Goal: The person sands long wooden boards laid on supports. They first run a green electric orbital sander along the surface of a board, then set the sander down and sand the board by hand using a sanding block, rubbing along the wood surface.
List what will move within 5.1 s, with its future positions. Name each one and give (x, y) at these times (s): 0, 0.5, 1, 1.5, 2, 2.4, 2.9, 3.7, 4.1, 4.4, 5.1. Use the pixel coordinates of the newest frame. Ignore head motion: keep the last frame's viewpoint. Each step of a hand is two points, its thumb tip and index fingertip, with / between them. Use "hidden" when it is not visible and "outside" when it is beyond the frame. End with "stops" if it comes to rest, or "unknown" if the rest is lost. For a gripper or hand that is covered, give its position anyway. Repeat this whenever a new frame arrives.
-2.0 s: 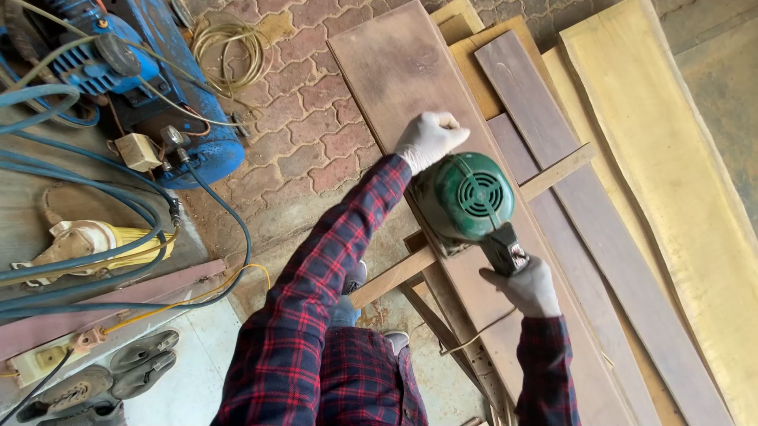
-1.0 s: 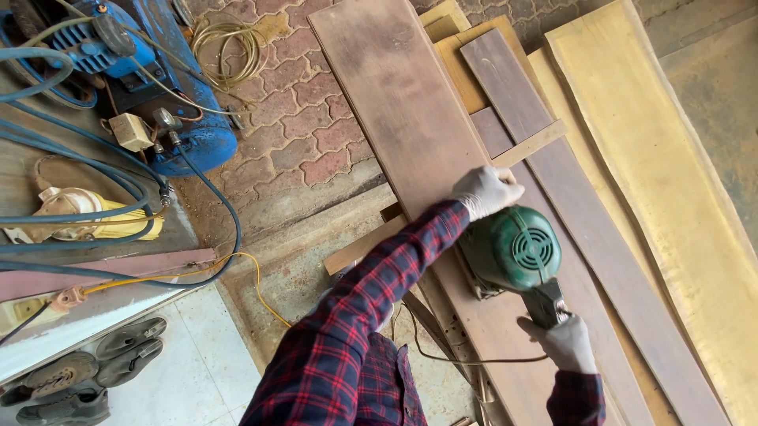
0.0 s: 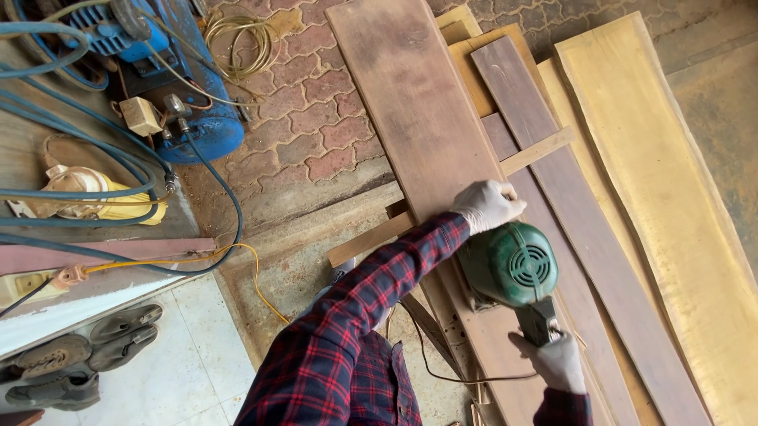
green electric orbital sander: (514, 271) (482, 245) (490, 273) (511, 302) (523, 321) (500, 290) (479, 249) (542, 310) (558, 318) (558, 302) (551, 275)
left hand: (522, 205)/(514, 205) (482, 172)/(475, 177) (493, 200)/(485, 203) (509, 236)/(503, 239) (527, 259)/(519, 259) (504, 223)/(497, 227) (486, 177)/(476, 182) (551, 241)/(542, 244) (571, 251)/(562, 252) (573, 237)/(564, 238) (574, 217)/(561, 215)
right hand: (514, 339)/(528, 337) (489, 318)/(501, 320) (493, 342)/(508, 343) (515, 367)/(530, 366) (525, 383)/(533, 373) (502, 359)/(517, 352) (482, 323)/(496, 324) (537, 375)/(545, 366) (548, 380)/(559, 369) (548, 368)/(556, 358) (542, 339)/(554, 323)

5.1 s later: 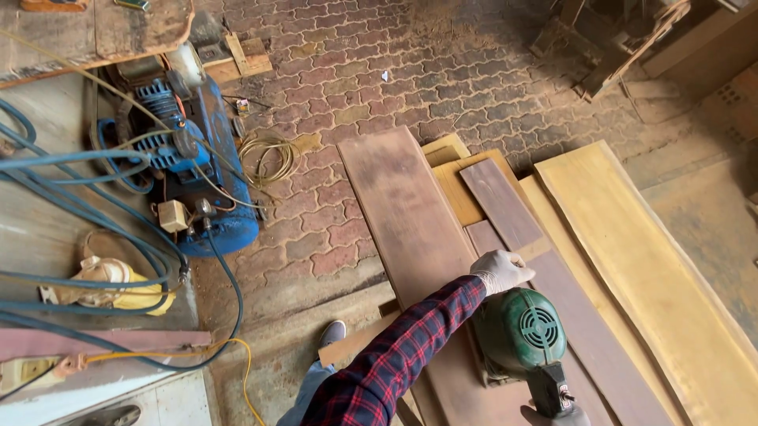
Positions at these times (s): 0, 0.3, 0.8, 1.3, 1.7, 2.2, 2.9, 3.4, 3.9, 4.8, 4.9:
green electric orbital sander: (523, 335) (510, 301) (470, 213) (442, 152) (430, 137) (420, 140) (443, 175) (469, 235) (520, 317) (485, 285) (476, 266)
left hand: (532, 273)/(522, 273) (517, 237)/(510, 239) (478, 154)/(472, 160) (445, 104)/(440, 111) (430, 87)/(426, 95) (418, 90)/(415, 98) (447, 124)/(440, 131) (477, 181)/(470, 187) (529, 244)/(521, 249) (488, 209)/(482, 213) (478, 194)/(473, 200)
right hand: (524, 408)/(537, 392) (510, 377)/(520, 369) (473, 274)/(482, 283) (446, 205)/(458, 210) (438, 187)/(448, 194) (430, 192)/(440, 198) (449, 231)/(462, 236) (471, 299)/(487, 309) (519, 399)/(531, 396) (487, 366)/(500, 361) (477, 342)/(490, 341)

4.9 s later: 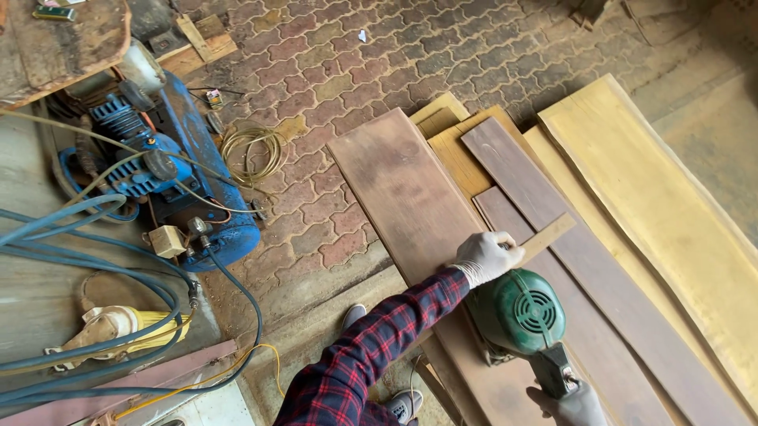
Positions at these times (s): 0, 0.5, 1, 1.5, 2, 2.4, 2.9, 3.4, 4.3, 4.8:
green electric orbital sander: (521, 317) (469, 254) (426, 193) (391, 160) (367, 146) (377, 163) (407, 215) (440, 270) (526, 401) outside
left hand: (519, 249)/(512, 251) (467, 185)/(460, 191) (419, 125)/(414, 133) (383, 95)/(380, 104) (355, 82)/(353, 92) (364, 100)/(361, 109) (397, 152)/(394, 158) (432, 207)/(429, 212) (519, 332)/(511, 335) (534, 358)/(527, 361)
right hand: (530, 392)/(541, 384) (481, 326)/(493, 326) (444, 262)/(457, 263) (410, 226)/(424, 224) (387, 211)/(400, 207) (397, 226)/(410, 224) (426, 283)/(437, 273) (460, 342)/(474, 326) unknown

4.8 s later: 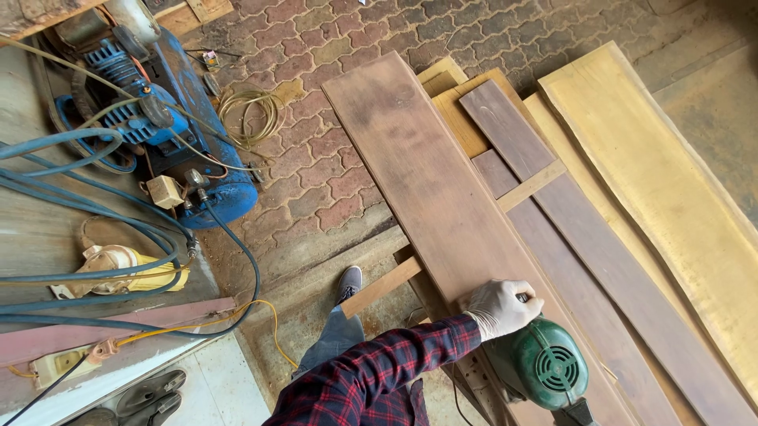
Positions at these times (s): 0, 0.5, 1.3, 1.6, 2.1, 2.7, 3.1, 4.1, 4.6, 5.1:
green electric orbital sander: (541, 368) (512, 315) (451, 193) (421, 143) (406, 108) (434, 122) (436, 142) (532, 280) (562, 314) (522, 254)
left hand: (538, 300)/(530, 304) (512, 253)/(503, 256) (441, 125)/(437, 133) (408, 74)/(404, 84) (392, 41)/(391, 50) (422, 49)/(417, 59) (427, 71)/(421, 80) (529, 207)/(522, 211) (565, 249)/(556, 252) (524, 181)/(516, 187)

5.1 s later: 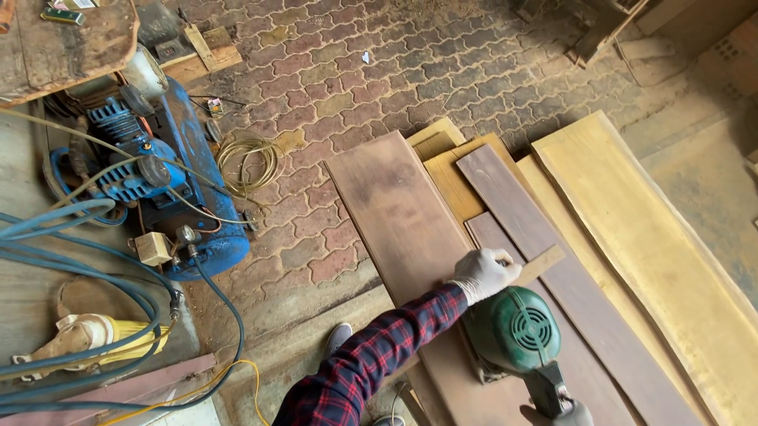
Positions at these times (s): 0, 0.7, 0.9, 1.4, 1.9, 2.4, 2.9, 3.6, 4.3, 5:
green electric orbital sander: (518, 335) (457, 206) (452, 189) (425, 176) (397, 181) (423, 226) (446, 303) (502, 379) outside outside
left hand: (517, 265)/(510, 269) (454, 143)/(448, 149) (447, 126)/(442, 131) (419, 114)/(416, 121) (386, 121)/(384, 127) (415, 160)/(411, 166) (438, 235)/(435, 239) (503, 314)/(495, 314) (533, 391)/(526, 389) (557, 423)/(550, 420)
right hand: (529, 410)/(538, 397) (471, 275)/(485, 278) (465, 255)/(478, 256) (443, 242)/(455, 242) (416, 243)/(426, 239) (439, 294)/(453, 294) (462, 382)/(474, 361) outside outside outside

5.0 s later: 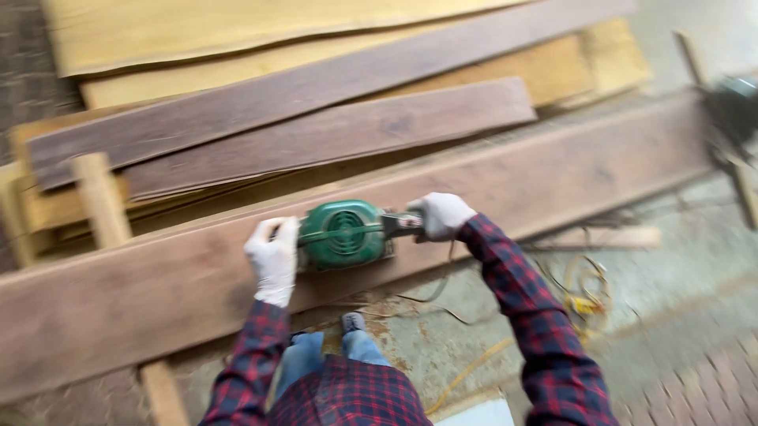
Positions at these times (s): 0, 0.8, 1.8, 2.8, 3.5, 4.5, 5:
green electric orbital sander: (349, 235) (293, 199) outside outside outside outside outside
left hand: (291, 219)/(290, 222) (195, 196)/(201, 201) outside outside outside outside outside
right hand: (418, 243)/(410, 218) (370, 203)/(366, 181) (129, 250)/(145, 232) outside outside outside outside

